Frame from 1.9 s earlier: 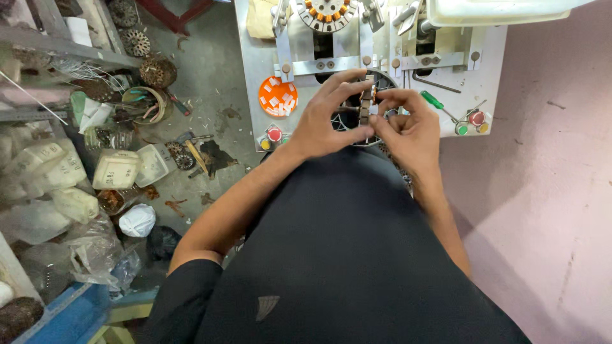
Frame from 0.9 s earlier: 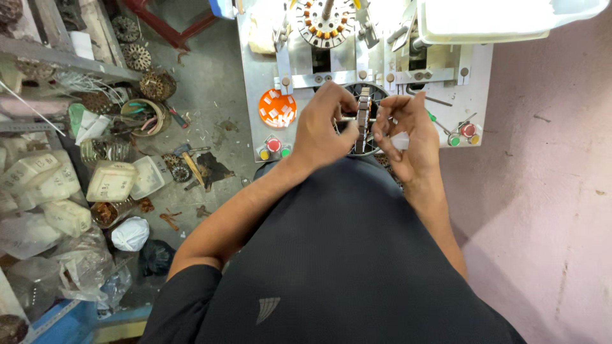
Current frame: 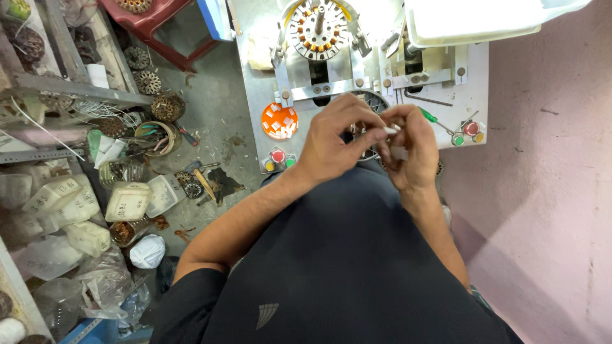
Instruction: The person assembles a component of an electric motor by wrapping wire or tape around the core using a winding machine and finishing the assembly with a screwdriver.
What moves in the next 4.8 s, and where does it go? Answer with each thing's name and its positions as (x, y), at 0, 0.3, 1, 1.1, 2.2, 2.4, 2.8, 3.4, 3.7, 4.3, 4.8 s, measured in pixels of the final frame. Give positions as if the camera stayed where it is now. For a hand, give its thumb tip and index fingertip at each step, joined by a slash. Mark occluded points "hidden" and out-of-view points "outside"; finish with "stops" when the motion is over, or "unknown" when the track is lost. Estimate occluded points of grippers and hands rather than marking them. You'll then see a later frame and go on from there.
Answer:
bunch of white insulation slips: (394, 132) hidden hidden hidden hidden hidden hidden hidden (393, 154) (386, 158) (387, 156)
small white insulation slip: (389, 130) (378, 123) (368, 119) (366, 113) (367, 123) (364, 124) hidden hidden hidden hidden hidden
left hand: (384, 136)/(380, 126) (375, 127)/(373, 119) (365, 145)/(363, 102) (369, 161)/(364, 90) (354, 130)/(352, 119) (353, 130)/(352, 121) (346, 127)/(349, 122) (347, 131)/(348, 122) (373, 149)/(377, 134) (378, 156)/(379, 150) (377, 159)/(378, 148)
right hand: (418, 113)/(390, 116) (385, 127)/(390, 122) (374, 123)/(374, 112) (370, 115)/(373, 107) (372, 126)/(374, 120) (369, 128)/(371, 124) (364, 128)/(366, 121) (369, 130)/(366, 122) (423, 105)/(383, 105) (423, 103)/(376, 112) (416, 104)/(377, 112)

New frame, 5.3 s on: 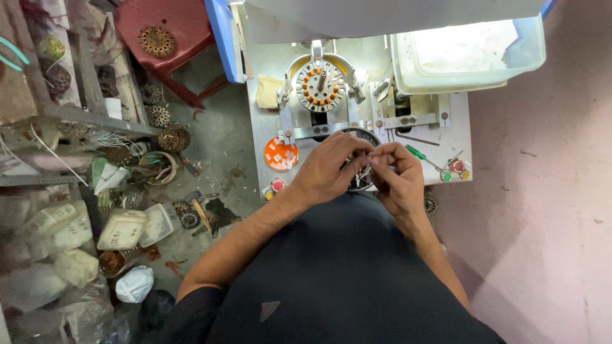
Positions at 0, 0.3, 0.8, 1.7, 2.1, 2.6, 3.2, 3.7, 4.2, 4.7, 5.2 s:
left hand: (368, 160)/(368, 151) (367, 159)/(365, 152) (362, 167)/(361, 162) (366, 191)/(359, 134) (362, 178)/(359, 135) (358, 165)/(352, 151) (348, 164)/(350, 158) (358, 166)/(363, 153) (367, 156)/(370, 154) (366, 159)/(367, 153) (362, 165)/(361, 159)
right hand: (374, 159)/(376, 156) (375, 161)/(380, 155) (371, 166)/(374, 155) (369, 159)/(370, 152) (368, 159)/(368, 152) (371, 163)/(374, 153) (364, 163)/(365, 157) (409, 140)/(373, 142) (380, 164)/(383, 155) (377, 161)/(382, 157) (367, 164)/(371, 161)

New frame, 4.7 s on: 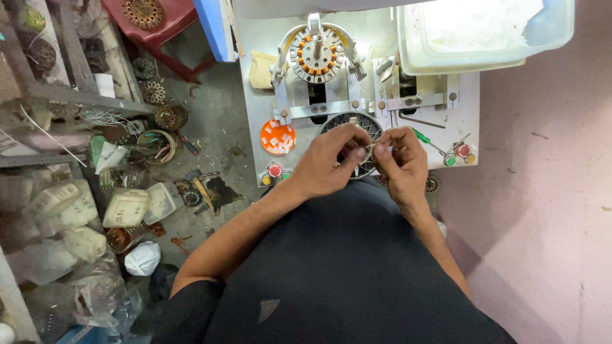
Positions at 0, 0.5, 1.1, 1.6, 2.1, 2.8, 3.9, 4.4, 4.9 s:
small white insulation slip: (370, 146) (364, 150) (363, 133) (361, 141) (361, 141) hidden hidden hidden hidden
left hand: (364, 148)/(365, 141) (360, 154)/(359, 148) (367, 177)/(359, 115) (369, 179)/(355, 116) (346, 146)/(347, 139) (344, 144)/(344, 136) (360, 152)/(361, 145) (362, 153)/(361, 146) (362, 152)/(361, 141)
right hand: (376, 148)/(382, 144) (366, 151)/(370, 148) (366, 138)/(370, 129) (364, 145)/(366, 136) (366, 146)/(368, 139) (361, 144)/(361, 137) (369, 157)/(372, 152) (372, 151)/(377, 147) (371, 148)/(373, 138)

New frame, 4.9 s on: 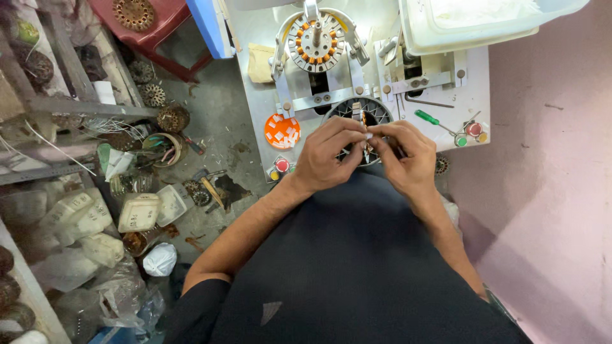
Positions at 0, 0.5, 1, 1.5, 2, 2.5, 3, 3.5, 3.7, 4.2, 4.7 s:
small white insulation slip: hidden hidden hidden hidden hidden (382, 153) (362, 148) (369, 143) (364, 142) (363, 120) (361, 126)
left hand: (363, 143)/(362, 132) (371, 165)/(357, 107) (360, 155)/(349, 114) (349, 142)/(350, 135) (374, 153)/(375, 139) (374, 164)/(380, 155) (357, 141)/(363, 137) (365, 147)/(362, 140) (360, 144)/(360, 139) (374, 160)/(357, 96) (370, 165)/(360, 102)
right hand: (373, 137)/(375, 127) (369, 131)/(370, 123) (367, 139)/(368, 127) (366, 140)/(368, 133) (423, 107)/(378, 108) (400, 130)/(377, 139) (367, 156)/(370, 149) (372, 146)/(376, 144) (367, 147)/(371, 142) (370, 125)/(371, 114) (365, 130)/(366, 122)

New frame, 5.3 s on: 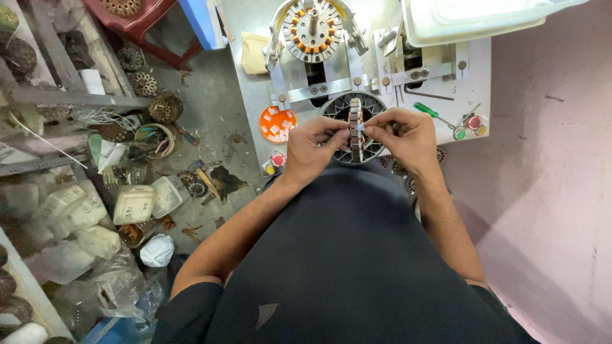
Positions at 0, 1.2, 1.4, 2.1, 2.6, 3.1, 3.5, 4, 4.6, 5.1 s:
small white insulation slip: hidden hidden hidden (370, 138) (368, 144) (366, 117) (362, 124) (358, 131) hidden hidden
left hand: (346, 133)/(348, 125) (374, 146)/(375, 132) (374, 144)/(376, 134) (361, 144)/(361, 135) (365, 150)/(361, 143) (371, 159)/(356, 97) (370, 167)/(354, 104) (357, 154)/(345, 110) (344, 135)/(345, 127) (346, 135)/(346, 128)
right hand: (368, 130)/(369, 124) (419, 115)/(393, 92) (401, 131)/(389, 91) (377, 139)/(384, 134) (372, 146)/(374, 145) (371, 123)/(371, 111) (364, 131)/(364, 124) (363, 136)/(365, 120) (361, 133)/(364, 127) (361, 133)/(363, 128)

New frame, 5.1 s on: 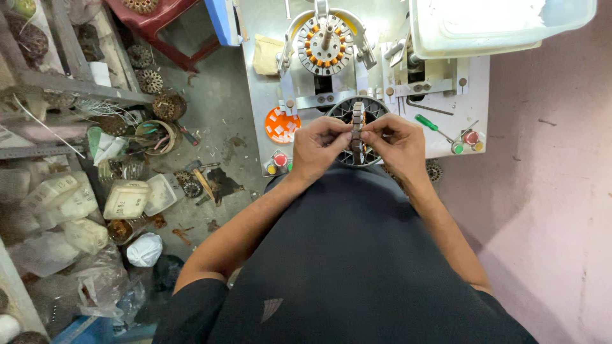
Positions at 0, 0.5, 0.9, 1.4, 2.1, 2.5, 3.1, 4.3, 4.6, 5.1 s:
left hand: (348, 136)/(349, 128) (348, 138)/(347, 132) (366, 155)/(367, 137) (364, 141)/(362, 131) (366, 148)/(366, 140) (362, 147)/(364, 129) (369, 166)/(362, 107) (369, 172)/(362, 106) (345, 146)/(356, 109) (343, 142)/(352, 108)
right hand: (363, 134)/(365, 130) (364, 136)/(367, 133) (421, 117)/(388, 103) (377, 151)/(390, 130) (376, 145)/(381, 139) (375, 138)/(377, 127) (369, 135)/(369, 128) (365, 135)/(365, 129) stops

